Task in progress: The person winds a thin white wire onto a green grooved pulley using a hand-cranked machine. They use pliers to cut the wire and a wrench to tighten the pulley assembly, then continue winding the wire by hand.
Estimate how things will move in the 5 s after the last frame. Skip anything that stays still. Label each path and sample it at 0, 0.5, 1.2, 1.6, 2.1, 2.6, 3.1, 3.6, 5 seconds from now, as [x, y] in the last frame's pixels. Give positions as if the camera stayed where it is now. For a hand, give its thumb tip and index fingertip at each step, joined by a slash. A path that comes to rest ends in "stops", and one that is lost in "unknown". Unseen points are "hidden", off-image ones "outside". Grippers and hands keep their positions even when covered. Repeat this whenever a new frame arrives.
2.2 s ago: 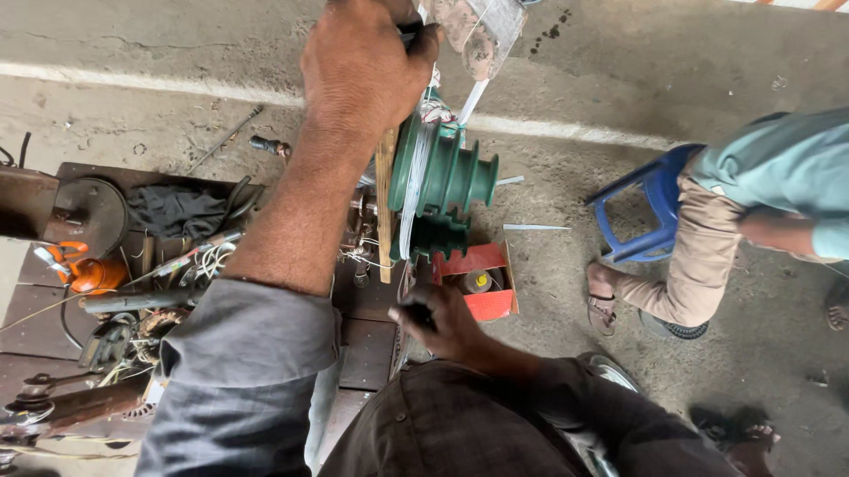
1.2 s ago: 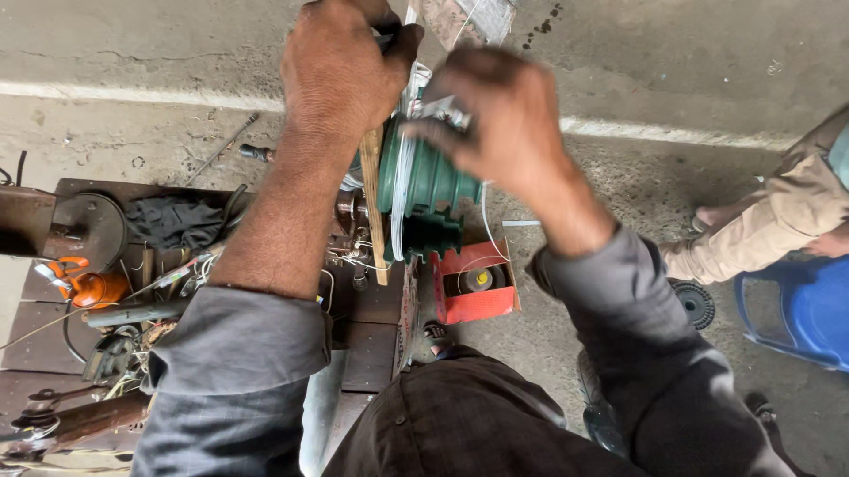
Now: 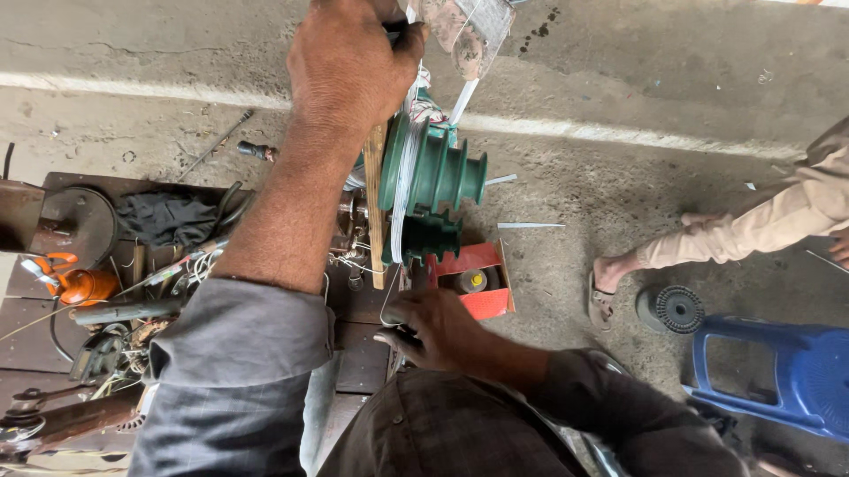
small black wire guide: [397, 326] hidden hidden hidden [414, 310] hidden hidden hidden hidden
right hand: [393, 321]/[402, 316] [419, 217]/[422, 213] [421, 231]/[421, 223] [434, 219]/[442, 206] [391, 312]/[400, 308] [437, 170]/[435, 159] [432, 144]/[459, 118] [447, 181]/[448, 180] [407, 285]/[407, 281]

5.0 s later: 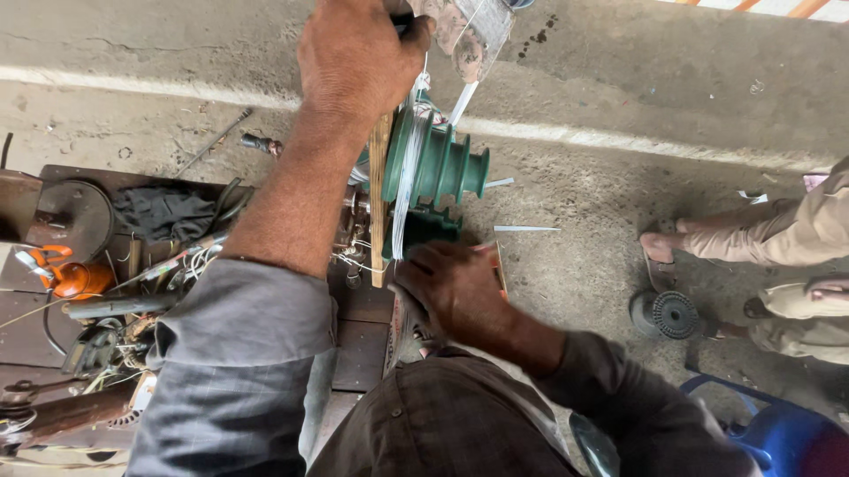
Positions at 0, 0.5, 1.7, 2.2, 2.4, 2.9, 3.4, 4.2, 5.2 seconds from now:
small black wire guide: hidden hidden hidden [409, 311] [411, 302] [415, 283] [464, 133] hidden [403, 321]
right hand: [404, 281]/[404, 277] [422, 225]/[422, 225] [419, 193]/[444, 174] [393, 310]/[402, 302] [443, 212]/[439, 203] [395, 290]/[410, 295] [456, 133]/[448, 125] [431, 160]/[431, 161] [399, 321]/[405, 311]

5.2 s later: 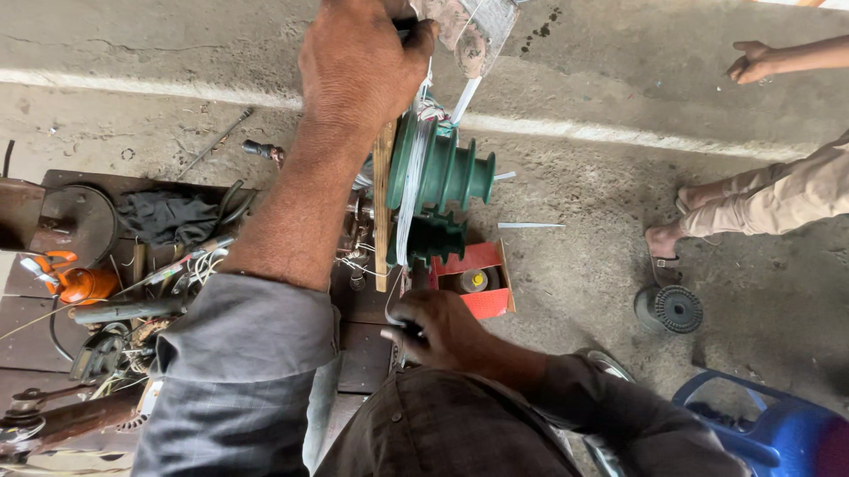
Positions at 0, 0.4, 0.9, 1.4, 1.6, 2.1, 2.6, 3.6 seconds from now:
small black wire guide: [407, 326] [478, 147] [444, 227] [407, 313] [408, 308] [410, 297] [410, 302] [409, 314]
right hand: [403, 326]/[408, 316] [454, 142]/[454, 141] [430, 175]/[444, 161] [394, 319]/[402, 312] [435, 224]/[433, 208] [391, 297]/[406, 299] [443, 152]/[436, 153] [396, 323]/[406, 313]

